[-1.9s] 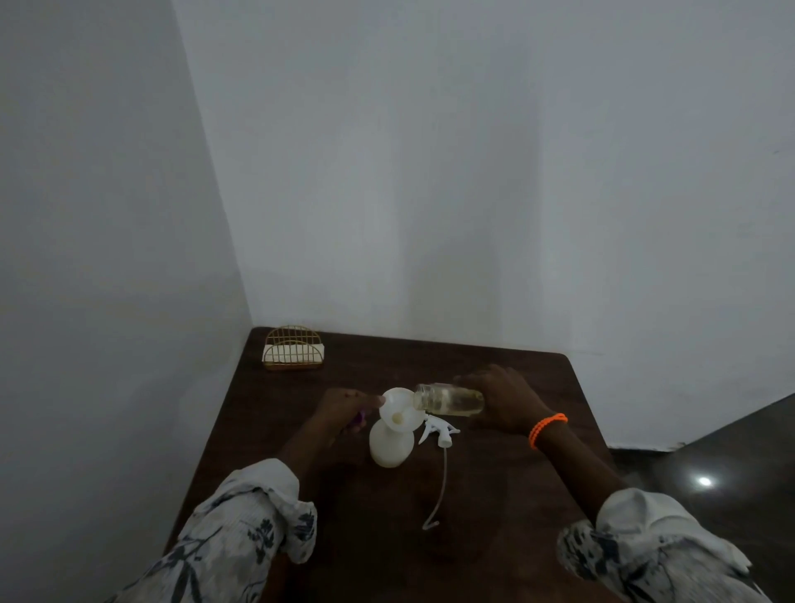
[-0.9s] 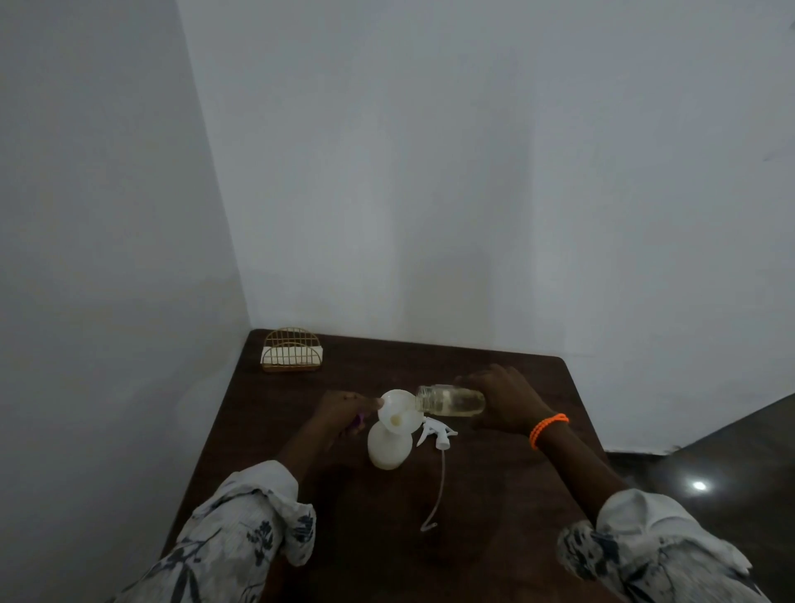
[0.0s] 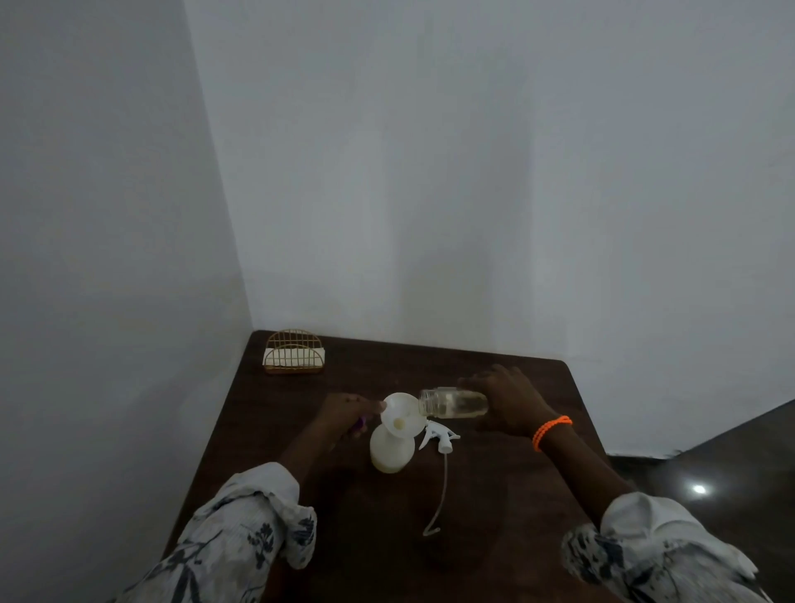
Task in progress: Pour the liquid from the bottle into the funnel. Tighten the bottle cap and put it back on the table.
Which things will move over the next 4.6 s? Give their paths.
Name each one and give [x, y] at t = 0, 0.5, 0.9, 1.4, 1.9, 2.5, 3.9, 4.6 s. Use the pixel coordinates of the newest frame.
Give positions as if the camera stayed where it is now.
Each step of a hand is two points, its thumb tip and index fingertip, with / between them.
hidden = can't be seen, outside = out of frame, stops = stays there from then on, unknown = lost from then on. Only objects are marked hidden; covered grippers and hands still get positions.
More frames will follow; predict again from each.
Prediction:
clear plastic bottle: [473, 404] [472, 404] [469, 400] [469, 400] [470, 400] [457, 411] [429, 372] [439, 363]
purple bottle cap: [361, 424] [361, 425] [361, 424] [359, 425] [358, 425] [351, 421] [410, 299] [432, 291]
left hand: [383, 406]/[374, 413] [382, 406]/[373, 414] [381, 405]/[373, 413] [381, 405]/[371, 413] [380, 404]/[371, 414] [366, 385]/[363, 405] [436, 306]/[421, 283] [439, 291]/[429, 279]
right hand: [472, 423]/[457, 378] [471, 423]/[454, 378] [469, 421]/[451, 376] [468, 421]/[452, 377] [471, 420]/[452, 377] [454, 428]/[449, 391] [419, 367]/[426, 333] [430, 362]/[435, 331]

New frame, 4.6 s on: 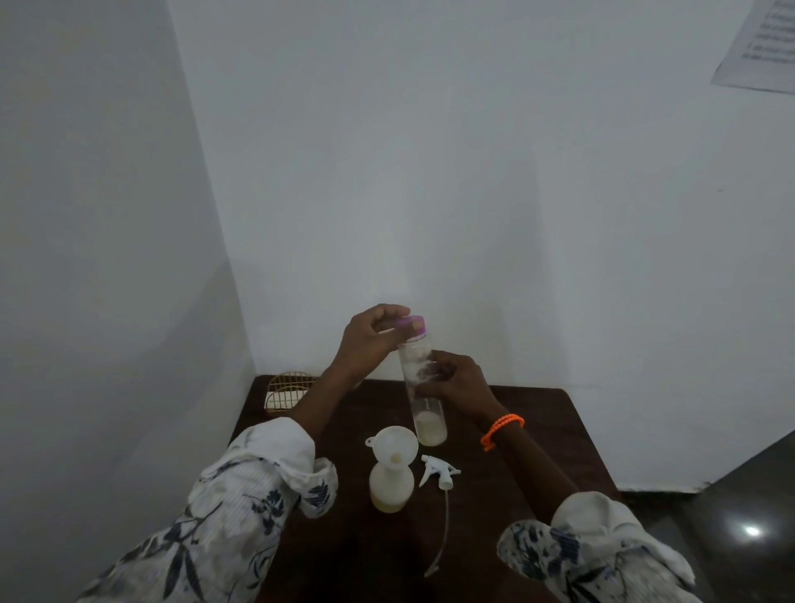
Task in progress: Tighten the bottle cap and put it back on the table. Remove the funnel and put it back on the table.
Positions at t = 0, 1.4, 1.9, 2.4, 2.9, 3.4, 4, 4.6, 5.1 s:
clear plastic bottle: [424, 394] [407, 374] [406, 375] [404, 369] [373, 373] [362, 375] stops
purple bottle cap: [411, 326] [409, 313] [409, 314] [406, 314] [382, 333] [363, 343] stops
left hand: [416, 325]/[409, 315] [402, 304]/[404, 301] [401, 306]/[406, 306] [390, 303]/[405, 307] [377, 327]/[378, 329] [361, 340]/[357, 340] [355, 384]/[356, 394] [368, 442]/[374, 440] [371, 440]/[375, 442]
right hand: [416, 394]/[419, 364] [402, 373]/[406, 348] [404, 373]/[406, 348] [400, 370]/[402, 346] [370, 359]/[378, 343] [359, 366]/[368, 352] [387, 389]/[394, 382] [413, 434]/[412, 431] [411, 436]/[410, 433]

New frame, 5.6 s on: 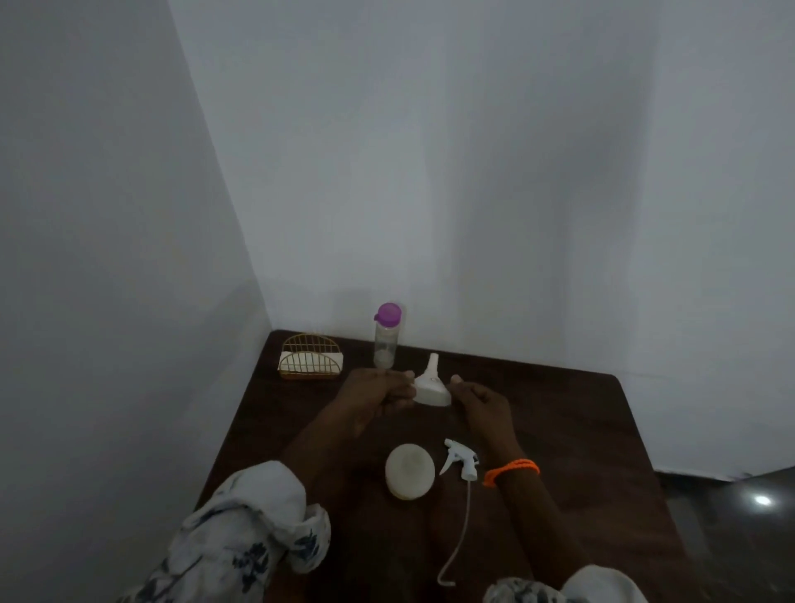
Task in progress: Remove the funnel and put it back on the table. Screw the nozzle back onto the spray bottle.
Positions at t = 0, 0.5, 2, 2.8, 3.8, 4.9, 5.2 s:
white funnel: [430, 388] [421, 374] stops
translucent white spray bottle: [410, 471] [410, 471] [413, 471] [404, 469] [405, 461] [408, 447] [416, 449]
white spray nozzle with tube: [461, 456] [461, 456] [458, 452] [492, 389] [565, 337] [516, 372] [447, 387]
left hand: [409, 378]/[411, 376] [412, 390]/[411, 385] [419, 505]/[412, 437] [412, 502]/[401, 436] [409, 499]/[401, 433] [417, 485]/[404, 412] [427, 487]/[414, 415]
right hand: [454, 382]/[446, 390] [430, 381]/[434, 373] [455, 458]/[480, 451] [494, 409]/[504, 401] [545, 343]/[560, 330] [516, 380]/[518, 359] [448, 410]/[471, 399]

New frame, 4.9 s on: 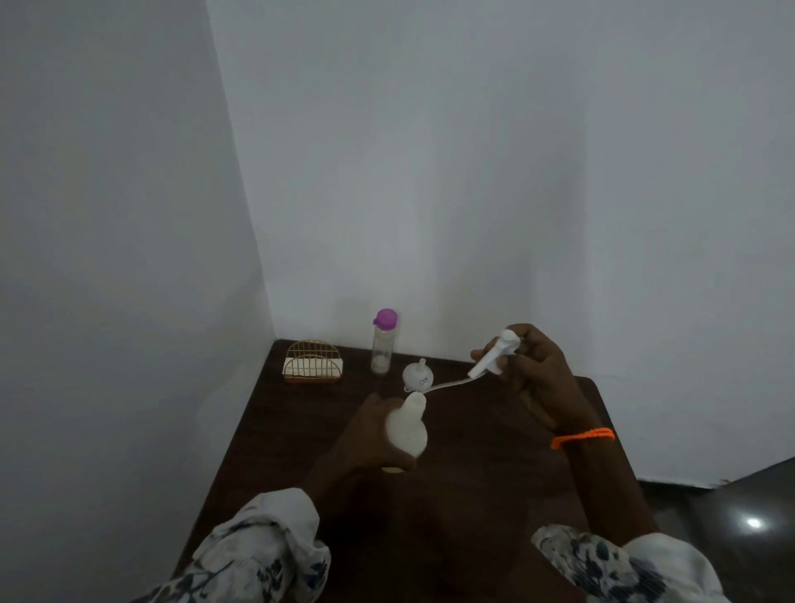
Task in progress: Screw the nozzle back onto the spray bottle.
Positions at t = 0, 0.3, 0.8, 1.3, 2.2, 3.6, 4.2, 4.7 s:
translucent white spray bottle: [406, 431] [413, 433] [420, 427] [427, 425] [437, 422] [436, 427] [433, 437] [433, 437]
white spray nozzle with tube: [497, 352] [440, 365] [433, 364] [444, 367] [452, 364] [454, 367] [448, 376] [453, 381]
left hand: [415, 463]/[402, 401] [424, 464]/[411, 403] [435, 457]/[414, 393] [446, 457]/[421, 392] [456, 456]/[438, 396] [455, 459]/[433, 391] [449, 467]/[431, 404] [456, 468]/[429, 409]
right hand: [498, 360]/[499, 342] [442, 384]/[461, 375] [428, 383]/[437, 374] [428, 386]/[448, 387] [434, 390]/[456, 382] [435, 387]/[451, 379] [433, 399]/[447, 393] [433, 398]/[449, 405]

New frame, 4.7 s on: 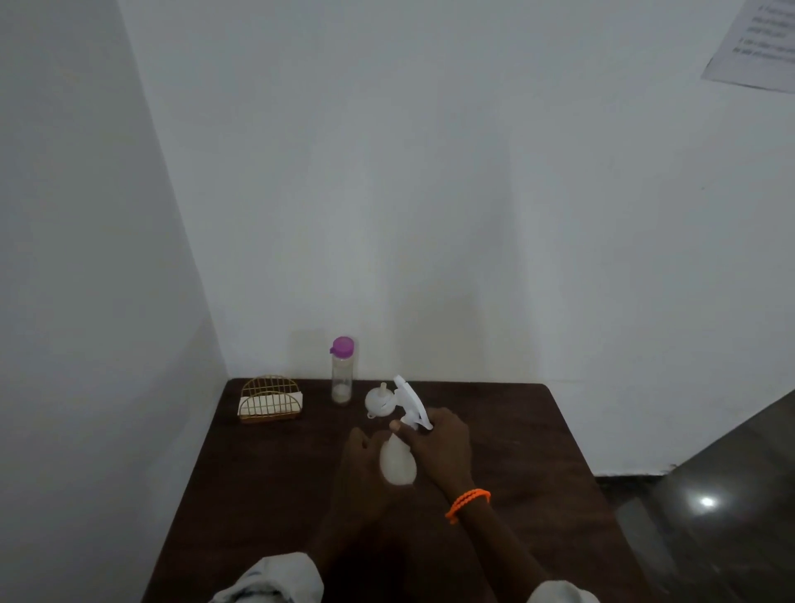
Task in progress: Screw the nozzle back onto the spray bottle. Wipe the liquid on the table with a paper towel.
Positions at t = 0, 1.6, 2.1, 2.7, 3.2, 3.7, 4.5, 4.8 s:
translucent white spray bottle: [397, 461] outside [411, 601] [405, 552] [426, 443] [431, 399] stops
white spray nozzle with tube: [411, 403] hidden hidden [381, 469] [433, 398] [437, 368] stops
left hand: [422, 490]/[391, 434] outside/[405, 580] unknown

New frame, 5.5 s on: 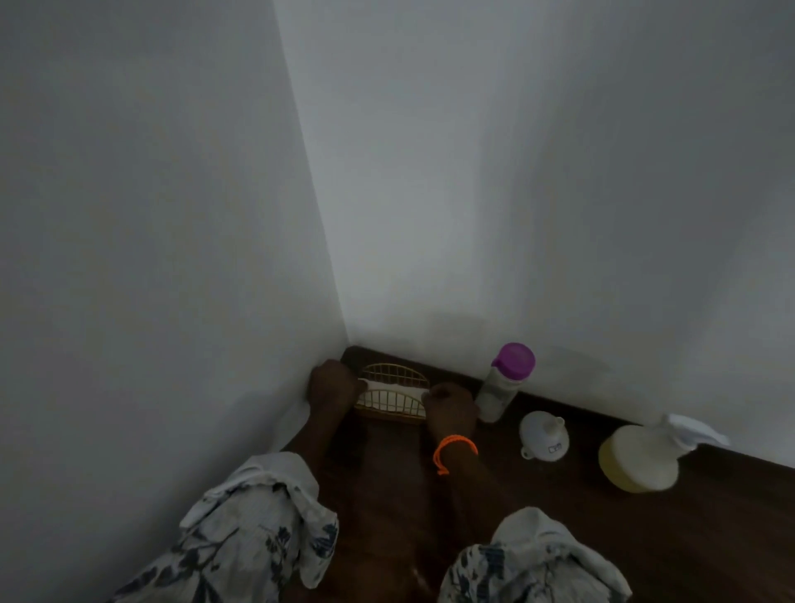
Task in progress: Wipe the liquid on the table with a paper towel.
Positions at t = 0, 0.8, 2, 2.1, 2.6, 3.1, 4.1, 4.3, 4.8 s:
white paper towel: [390, 397] [401, 380] [495, 524] [503, 541] [516, 501] [519, 464] [453, 506] [445, 545] [537, 575]
left hand: [365, 383]/[348, 383] [397, 352]/[389, 358] [486, 518]/[493, 460] [486, 536]/[505, 472] [493, 488]/[494, 478] [491, 470]/[502, 448] [416, 525]/[424, 494] [423, 589]/[421, 562] outside/[520, 573]
right hand: [429, 392]/[431, 391] [411, 404]/[423, 377] [502, 508]/[500, 503] [508, 530]/[502, 517] [552, 520]/[543, 509] [537, 502]/[533, 475] [449, 549]/[445, 504] [454, 599]/[441, 546] outside/[541, 578]

